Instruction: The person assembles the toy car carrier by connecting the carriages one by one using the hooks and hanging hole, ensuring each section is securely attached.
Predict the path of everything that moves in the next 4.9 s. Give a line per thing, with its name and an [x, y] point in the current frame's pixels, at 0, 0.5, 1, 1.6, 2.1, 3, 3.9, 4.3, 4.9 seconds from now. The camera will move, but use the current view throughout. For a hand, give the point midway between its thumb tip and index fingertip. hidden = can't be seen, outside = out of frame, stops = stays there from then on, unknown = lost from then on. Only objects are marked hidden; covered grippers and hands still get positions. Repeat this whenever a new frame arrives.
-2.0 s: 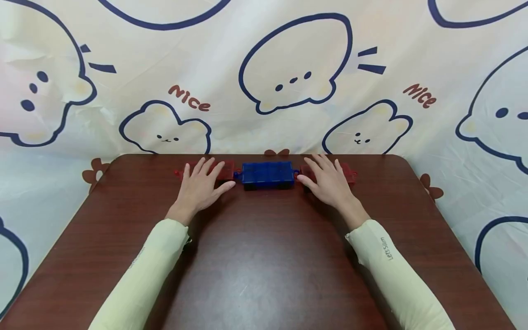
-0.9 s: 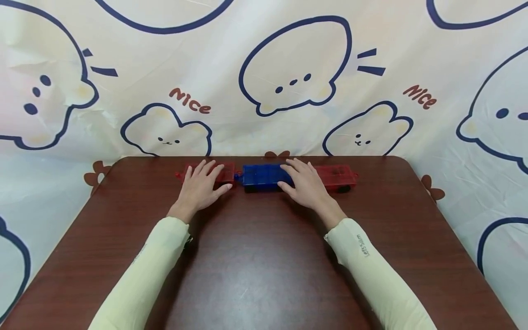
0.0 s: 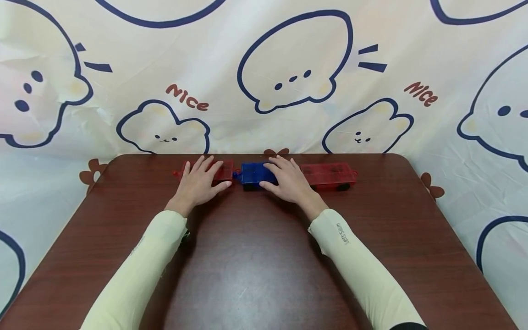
right hand: [257, 174] [249, 174] [246, 173] [244, 173] unknown

